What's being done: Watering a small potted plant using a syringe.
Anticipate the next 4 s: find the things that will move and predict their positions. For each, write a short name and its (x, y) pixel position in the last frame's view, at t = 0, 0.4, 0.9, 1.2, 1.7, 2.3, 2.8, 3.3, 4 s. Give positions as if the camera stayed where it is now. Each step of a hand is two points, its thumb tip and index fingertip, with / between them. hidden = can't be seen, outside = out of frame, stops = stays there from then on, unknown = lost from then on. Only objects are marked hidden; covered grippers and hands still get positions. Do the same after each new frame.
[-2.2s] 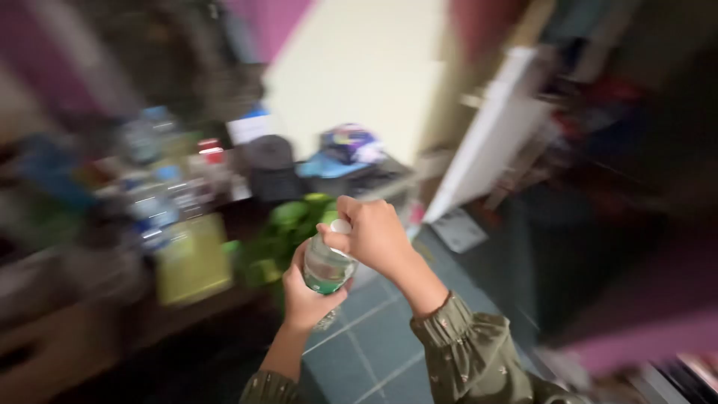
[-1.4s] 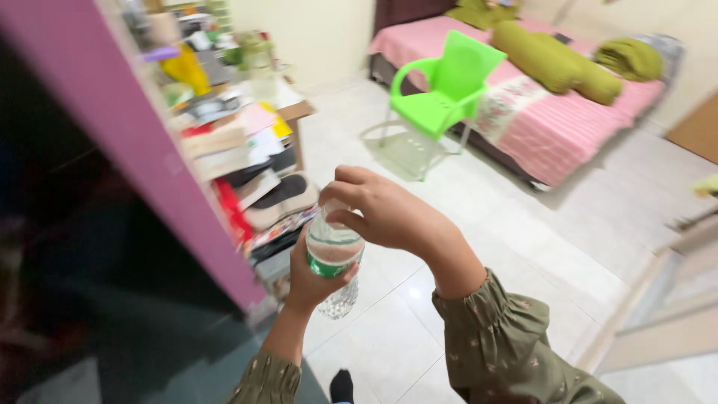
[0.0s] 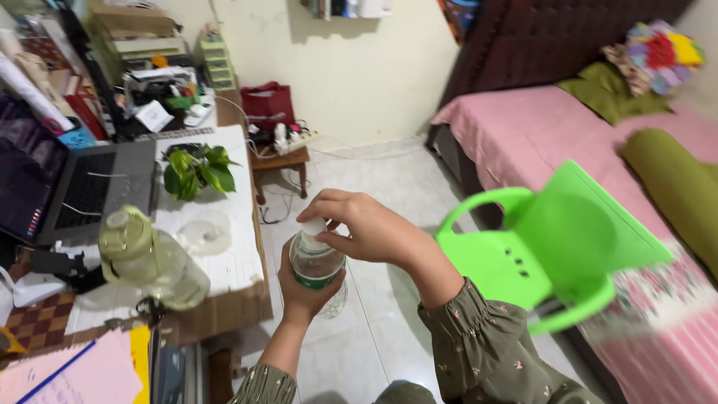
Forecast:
clear plastic water bottle with green label: (317, 269) (312, 251) (304, 235) (294, 222) (302, 215) (311, 221) stops
left hand: (343, 270)/(308, 235) (334, 252)/(302, 214) (326, 242)/(297, 202) (314, 232)/(292, 195) (317, 219)/(304, 196) (326, 219)/(315, 206) (325, 220)/(315, 210) (322, 221)/(313, 211) (317, 222)/(309, 212)
right hand: (321, 241)/(302, 220) (316, 225)/(298, 201) (320, 209)/(310, 189) (316, 194)/(307, 178) (325, 180)/(317, 169) (334, 185)/(325, 179) stops

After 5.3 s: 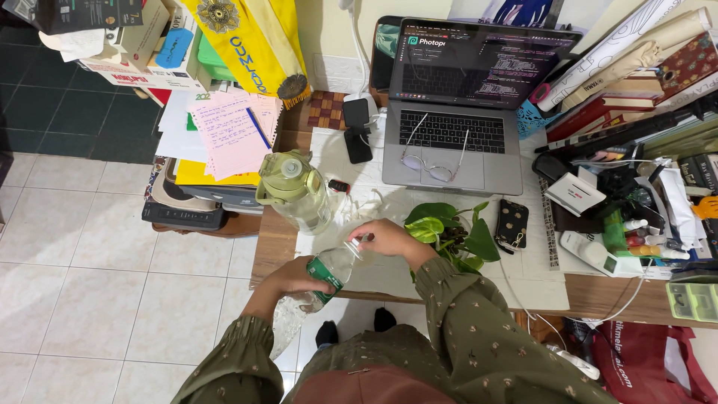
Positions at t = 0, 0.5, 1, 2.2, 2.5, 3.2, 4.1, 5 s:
clear plastic water bottle with green label: (315, 285) (315, 283) (312, 275) (308, 265) (313, 263) (320, 256) (333, 250) (324, 244)
left hand: (329, 292)/(328, 271) (326, 292)/(325, 272) (323, 287)/(320, 261) (321, 281)/(319, 249) (323, 278)/(324, 245) (334, 273)/(336, 231) (351, 267)/(332, 221) (346, 248)/(319, 215)
right hand: (358, 251)/(348, 240) (359, 251)/(348, 240) (360, 250)/(350, 238) (365, 247)/(354, 234) (365, 241)/(353, 227) (371, 234)/(349, 220) (358, 238)/(339, 235) (333, 232)/(338, 214)

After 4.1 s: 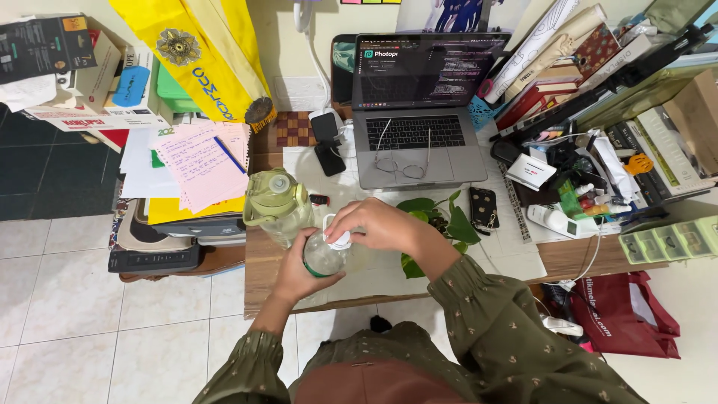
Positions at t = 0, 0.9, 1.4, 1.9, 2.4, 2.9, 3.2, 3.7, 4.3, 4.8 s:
clear plastic water bottle with green label: (323, 258) (312, 254) (277, 264) (261, 277) (258, 286) stops
clear plastic syringe: hidden hidden (364, 242) (362, 244) (359, 256) (359, 261) (360, 262) (358, 263) (358, 264) (353, 254)
left hand: (342, 275)/(318, 232) (335, 257)/(305, 227) (304, 263)/(264, 241) (282, 271)/(214, 271) (365, 275)/(359, 247) (361, 268)/(361, 260) (360, 269)/(360, 258) (358, 268)/(358, 259) (359, 270)/(358, 260) (355, 264)/(345, 218)
right hand: (347, 242)/(329, 241) (322, 239)/(325, 222) (376, 267)/(357, 267) (366, 251)/(365, 244) (361, 263)/(362, 253) (357, 266)/(363, 258) (358, 267)/(367, 261) (356, 268)/(369, 262) (360, 267)/(368, 259) (351, 242)/(351, 246)

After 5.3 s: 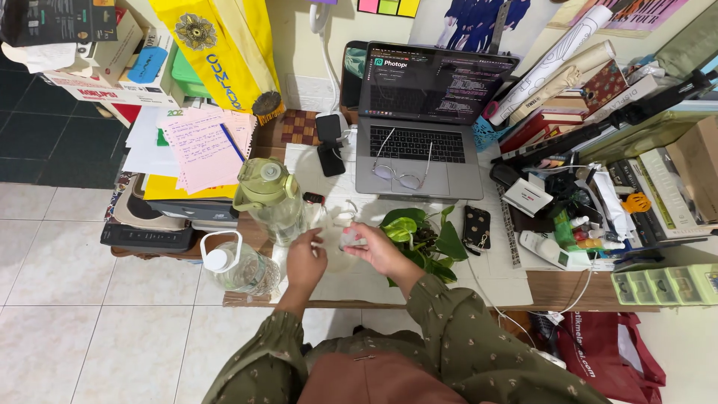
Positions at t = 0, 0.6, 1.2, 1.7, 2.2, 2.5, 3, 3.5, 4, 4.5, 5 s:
translucent plastic measuring cup: (335, 246) (340, 259) (345, 275) (383, 288) (447, 273) (469, 248) (465, 238) (466, 253) stops
clear plastic syringe: (349, 238) (356, 256) (358, 266) (393, 278) (466, 264) (498, 231) (518, 214) (495, 180) (457, 188) stops
left hand: (321, 249)/(319, 227) (321, 275)/(316, 252) (326, 292)/(323, 267) (362, 302)/(358, 277) (434, 284)/(424, 263) (466, 258)/(453, 240) (475, 247)/(459, 230) (459, 199)/(457, 192) (436, 193)/(445, 177) (442, 193)/(447, 178) (441, 191)/(446, 174)
right hand: (356, 223)/(347, 229) (361, 244)/(349, 243) (365, 254)/(353, 261) (400, 269)/(387, 274) (470, 258)/(455, 262) (509, 219)/(491, 226) (534, 200)/(514, 209) (516, 159)/(490, 172) (468, 169)/(450, 179) (458, 175)/(446, 180) (451, 177)/(444, 179)

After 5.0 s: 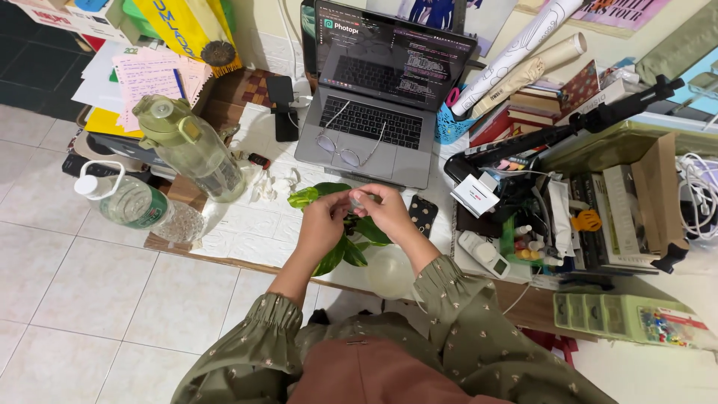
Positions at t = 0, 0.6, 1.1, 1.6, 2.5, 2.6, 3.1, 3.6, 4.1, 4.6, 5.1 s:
clear plastic syringe: (357, 202) (373, 209) (404, 251) (408, 254) (408, 260) (408, 260) (408, 260) (413, 235) (366, 183) (359, 189) (356, 194)
left hand: (339, 208)/(348, 190) (365, 222)/(365, 202) (406, 259)/(406, 239) (409, 259)/(407, 247) (413, 263)/(408, 253) (413, 264)/(408, 253) (413, 266)/(406, 253) (415, 249)/(409, 232) (368, 195)/(355, 174) (364, 198)/(351, 178) (364, 200)/(351, 182)
right hand: (357, 194)/(352, 194) (378, 207)/(377, 201) (402, 250)/(404, 248) (405, 259)/(409, 252) (416, 262)/(418, 253) (417, 263)/(419, 254) (418, 262)/(421, 252) (419, 217)/(411, 221) (370, 162)/(356, 178) (361, 176)/(354, 187) (359, 183)/(355, 189)

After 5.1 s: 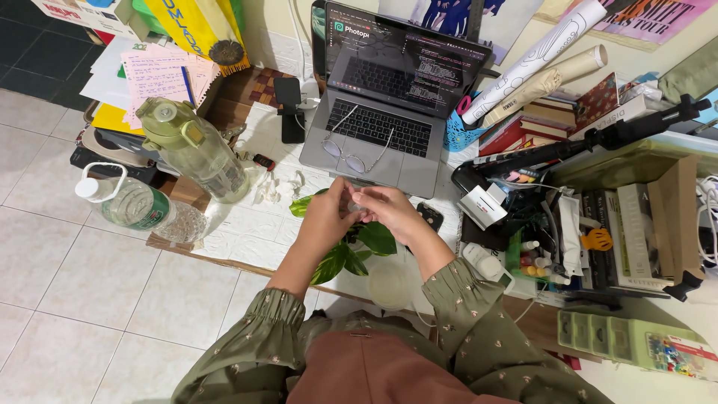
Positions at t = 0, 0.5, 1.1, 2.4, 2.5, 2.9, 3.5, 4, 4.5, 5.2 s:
clear plastic syringe: (355, 205) (357, 206) (371, 216) (403, 291) (403, 293) (404, 296) (411, 301) (413, 307) (386, 269) (382, 268)
left hand: (362, 213)/(350, 194) (364, 214)/(351, 196) (377, 225)/(373, 201) (394, 279)/(397, 281) (393, 282)/(396, 283) (392, 282)/(393, 282) (392, 276)/(399, 282) (406, 290)/(408, 288) (379, 259)/(385, 258) (377, 263)/(385, 264)
right hand: (358, 195)/(354, 199) (357, 200)/(356, 195) (375, 210)/(373, 205) (404, 293)/(417, 291) (404, 297)/(418, 293) (413, 304)/(423, 298) (417, 316)/(421, 295) (427, 345)/(413, 290) (403, 309)/(388, 259) (400, 297)/(388, 264)

